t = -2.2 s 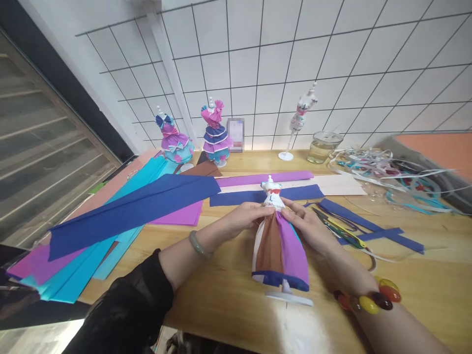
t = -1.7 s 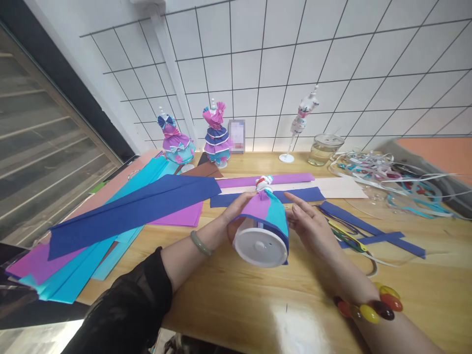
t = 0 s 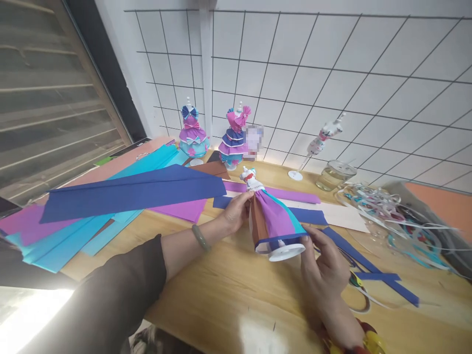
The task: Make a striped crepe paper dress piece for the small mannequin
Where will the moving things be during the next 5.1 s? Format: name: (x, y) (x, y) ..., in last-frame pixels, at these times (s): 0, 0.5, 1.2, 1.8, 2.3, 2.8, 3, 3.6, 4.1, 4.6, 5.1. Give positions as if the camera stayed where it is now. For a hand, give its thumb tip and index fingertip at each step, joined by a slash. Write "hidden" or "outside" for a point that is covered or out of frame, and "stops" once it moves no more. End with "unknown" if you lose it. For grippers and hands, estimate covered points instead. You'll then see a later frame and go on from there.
small mannequin with striped paper skirt: (269, 211) (267, 211) (260, 192) (270, 198) (270, 198) (269, 201) (268, 200) stops
left hand: (255, 192)/(260, 193) (253, 191)/(257, 194) (260, 187)/(255, 189) (267, 203)/(263, 199) (269, 201)/(263, 198) (262, 202)/(262, 198) (260, 201)/(262, 202) stops
right hand: (303, 240)/(302, 229) (301, 240)/(299, 234) (302, 234)/(304, 220) (292, 232)/(291, 220) (278, 220)/(282, 202) (268, 204)/(262, 192) (268, 204)/(263, 193) (267, 205)/(262, 193) (277, 202)/(265, 190) (269, 203)/(261, 193) (265, 203)/(260, 194)

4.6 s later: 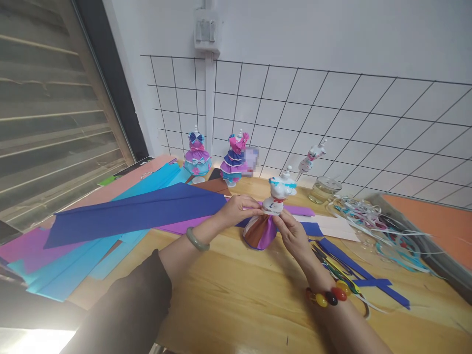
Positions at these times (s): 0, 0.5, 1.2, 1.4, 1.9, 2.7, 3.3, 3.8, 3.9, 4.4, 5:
left hand: (265, 214)/(266, 215) (265, 214)/(268, 214) (263, 212)/(264, 213) (264, 214)/(264, 214) (261, 212)/(262, 208) (236, 249)/(230, 255) (260, 253)/(237, 234) (262, 254)/(237, 233) (262, 254)/(239, 234) (265, 254)/(252, 238) (268, 255)/(255, 241)
right hand: (273, 218)/(265, 209) (270, 218)/(264, 210) (273, 218)/(264, 206) (274, 219)/(263, 206) (279, 225)/(274, 207) (308, 277)/(297, 268) (276, 259)/(271, 257) (263, 253)/(267, 265) stops

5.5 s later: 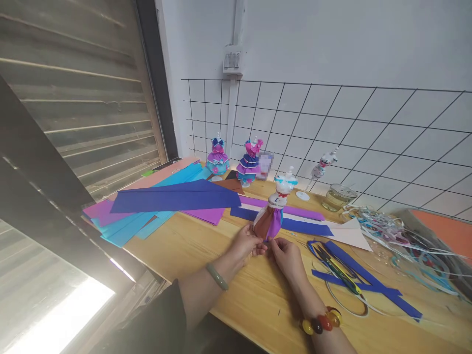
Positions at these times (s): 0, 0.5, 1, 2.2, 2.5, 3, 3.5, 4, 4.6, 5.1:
striped blue, white and purple crepe sheet: (286, 216) (286, 216) (286, 216) (286, 216) (286, 216) (286, 216) (286, 216) (289, 209) (288, 209) (286, 203)
left hand: (267, 242)/(260, 231) (259, 234)/(252, 225) (253, 225)/(246, 211) (275, 207)/(278, 203) (275, 207)/(277, 203) (271, 207)/(273, 198) (246, 193)/(251, 196) (242, 193)/(246, 198) stops
right hand: (268, 237)/(270, 254) (274, 238)/(276, 257) (280, 220)/(284, 210) (278, 211)/(272, 203) (277, 211)/(272, 201) (311, 229)/(308, 221) (333, 232)/(333, 230) (325, 223)/(326, 222) (299, 212)/(298, 208) (302, 204)/(305, 207)

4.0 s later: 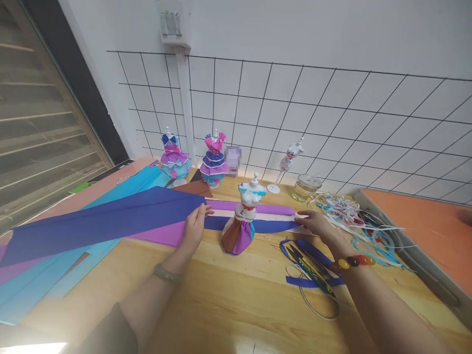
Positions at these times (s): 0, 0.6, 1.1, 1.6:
striped blue, white and purple crepe sheet: (258, 217) (259, 218) (258, 213) (271, 210)
right hand: (296, 217)/(297, 214) (271, 209)/(270, 205) (273, 202)/(276, 203) (291, 204)/(300, 208)

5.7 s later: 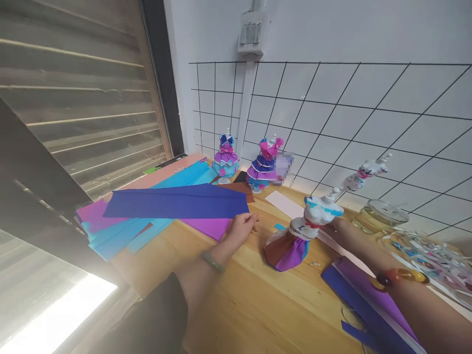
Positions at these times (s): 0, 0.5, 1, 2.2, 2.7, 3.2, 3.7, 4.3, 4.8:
pale pink crepe paper strip: (341, 249) (343, 247) (345, 245) hidden outside outside outside outside outside
left hand: (258, 215)/(259, 223) (256, 212)/(259, 221) (255, 213)/(258, 221) (256, 212)/(257, 221) (256, 214)/(258, 224) (256, 246)/(254, 247) (259, 257)/(259, 258) (261, 262)/(261, 261) (252, 278)/(252, 278)

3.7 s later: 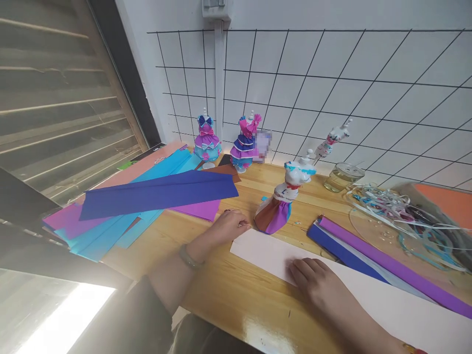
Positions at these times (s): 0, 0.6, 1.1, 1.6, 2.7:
pale pink crepe paper strip: (336, 285) (338, 290) (327, 291) (318, 286) (340, 293)
left hand: (250, 227)/(250, 228) (252, 231)/(252, 230) (246, 244)/(246, 245) stops
right hand: (300, 276)/(289, 271) (308, 277)/(297, 275) (308, 285)/(297, 281) (303, 290)/(294, 289) (326, 276)/(316, 267)

